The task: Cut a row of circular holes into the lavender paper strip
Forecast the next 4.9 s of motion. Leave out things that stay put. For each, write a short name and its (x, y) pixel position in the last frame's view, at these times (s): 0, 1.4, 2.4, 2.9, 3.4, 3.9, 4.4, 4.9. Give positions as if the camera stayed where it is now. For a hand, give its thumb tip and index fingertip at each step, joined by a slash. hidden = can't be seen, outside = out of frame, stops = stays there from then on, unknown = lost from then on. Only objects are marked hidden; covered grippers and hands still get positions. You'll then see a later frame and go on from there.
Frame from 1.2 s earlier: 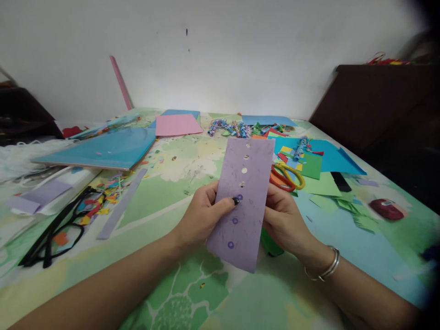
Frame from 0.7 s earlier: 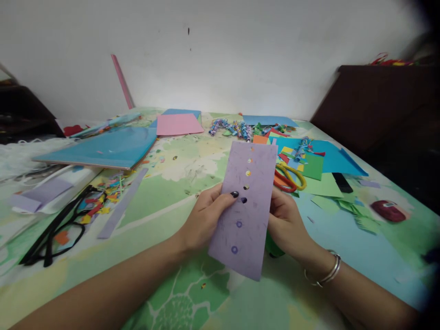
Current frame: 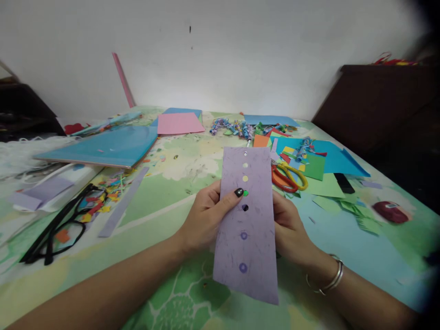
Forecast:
lavender paper strip with holes: (246, 214) (240, 199) (242, 197) (243, 198) (242, 196) (243, 201) (237, 209) (241, 205)
left hand: (246, 192)/(248, 192) (243, 187)/(239, 181) (245, 198)/(242, 178) (244, 199)/(240, 181) (243, 199)/(237, 180) (240, 199)/(245, 186) (238, 214)/(250, 196) (242, 208)/(251, 189)
right hand: (244, 218)/(243, 199) (255, 193)/(253, 200) (256, 197)/(252, 202) (255, 198)/(254, 205) (255, 197)/(252, 202) (256, 197)/(255, 204) (251, 206)/(246, 209) (253, 204)/(250, 208)

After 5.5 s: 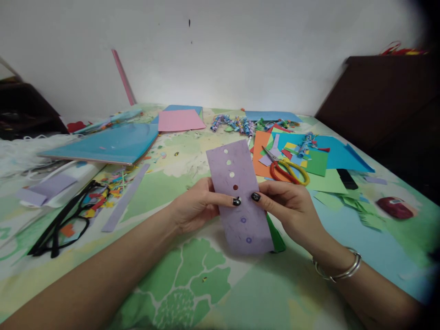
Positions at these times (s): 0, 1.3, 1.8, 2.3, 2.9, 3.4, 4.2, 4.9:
lavender paper strip with holes: (239, 198) (241, 200) (237, 197) (227, 185) (226, 196) (217, 189) (216, 165) (213, 164)
red and yellow scissors: (283, 167) (283, 167) (283, 167) (283, 167) (282, 165) (278, 170) (261, 190) (258, 187)
left hand: (242, 203)/(248, 185) (226, 169)/(236, 187) (241, 180)/(241, 186) (236, 201)/(242, 184) (230, 202)/(249, 184) (211, 166)/(237, 173) (215, 154)/(216, 152) (210, 155)/(212, 152)
right hand: (252, 197)/(248, 200) (271, 188)/(257, 185) (267, 195)/(254, 184) (267, 178)/(267, 164) (280, 172)/(287, 165) unknown

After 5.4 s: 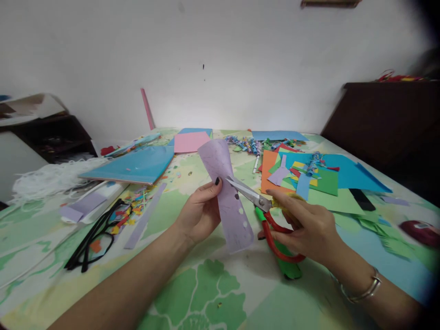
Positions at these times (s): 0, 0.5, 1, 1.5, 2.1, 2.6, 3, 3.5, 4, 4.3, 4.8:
lavender paper strip with holes: (228, 191) (226, 192) (221, 193) (214, 193) (216, 191) (224, 186) (224, 183) (222, 182) (223, 186) (225, 189) (213, 193)
left hand: (225, 180)/(229, 182) (224, 181)/(228, 184) (220, 176)/(227, 183) (219, 173)/(223, 181) (216, 173)/(224, 180) (223, 175)/(224, 170) (223, 179)/(222, 171) (221, 180)/(221, 171) (223, 183)/(222, 175) (223, 180)/(223, 175) (214, 171)/(222, 182)

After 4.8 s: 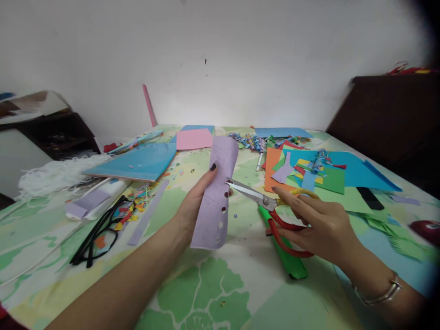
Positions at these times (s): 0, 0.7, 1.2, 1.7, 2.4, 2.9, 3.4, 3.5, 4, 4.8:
lavender paper strip with holes: (217, 191) (213, 192) (210, 194) (207, 195) (207, 195) (208, 197) (209, 198) (215, 194) (231, 205) (261, 236)
red and yellow scissors: (274, 207) (275, 205) (274, 205) (276, 205) (276, 207) (276, 207) (282, 202) (286, 186) (293, 193) (291, 182)
green utility knife: (283, 244) (283, 244) (283, 244) (283, 244) (283, 244) (283, 244) (283, 244) (283, 244) (283, 244) (313, 192)
left hand: (218, 167)/(226, 179) (222, 172)/(225, 180) (218, 169)/(225, 182) (224, 187)/(220, 179) (223, 174)/(220, 184) unknown
right hand: (274, 218)/(277, 190) (278, 214)/(276, 190) (279, 211)/(276, 190) (282, 213)/(278, 190) (283, 211)/(278, 191) (282, 215)/(278, 192) (281, 211)/(280, 187) (287, 197)/(292, 179) (302, 198)/(291, 190) (323, 180)/(314, 168)

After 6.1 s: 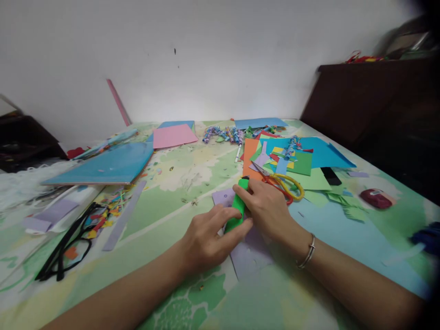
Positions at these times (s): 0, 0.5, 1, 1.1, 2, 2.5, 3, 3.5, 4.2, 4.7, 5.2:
green utility knife: (238, 204) (244, 195) (256, 192) (250, 200) (286, 182) (278, 184) (262, 178) (257, 180) (254, 182) stops
left hand: (238, 231)/(253, 227) (227, 218)/(241, 216) (238, 213)/(235, 194) (246, 219)/(245, 202) (177, 167)/(171, 161) (266, 315)/(263, 244) (254, 264)/(264, 248) (247, 260)/(259, 248) (247, 265)/(260, 249) (247, 263)/(261, 248) (252, 263)/(261, 249)
right hand: (246, 196)/(238, 192) (262, 189)/(256, 186) (272, 184)/(264, 173) (268, 188)/(259, 178) (259, 179)/(244, 170) (243, 191)/(244, 188) (235, 203)/(234, 200) (235, 208)/(235, 207) (236, 210)/(234, 211) stops

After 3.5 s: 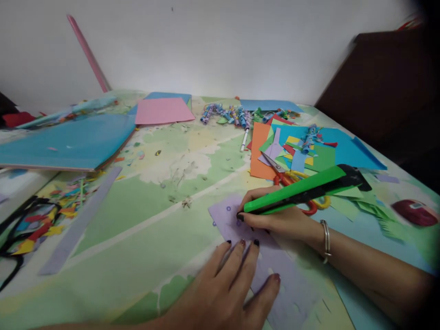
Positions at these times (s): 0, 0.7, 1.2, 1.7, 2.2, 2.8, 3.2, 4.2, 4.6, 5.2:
lavender paper strip with holes: (261, 254) (261, 254) (261, 254) (261, 254) (261, 254) (261, 254) (261, 254) (254, 243) (248, 250) (243, 249)
green utility knife: (299, 192) (305, 194) (306, 194) (307, 196) (307, 197) (308, 198) (309, 197) (316, 180) (296, 197) (288, 204)
left hand: (258, 296)/(275, 278) (257, 301)/(276, 279) (257, 299)/(276, 278) (262, 298)/(275, 278) (260, 296)/(276, 276) (260, 295)/(276, 275) (256, 292)/(277, 276) (227, 211)/(221, 211) (220, 223)/(207, 224) (219, 225)/(208, 221)
right hand: (243, 218)/(242, 216) (243, 219)/(240, 220) (242, 219)/(240, 219) (243, 219)/(240, 219) (244, 219)/(240, 219) (244, 219)/(240, 220) (243, 219)/(241, 220) (252, 190)/(252, 193) (235, 232)/(232, 231) (234, 235)/(230, 234)

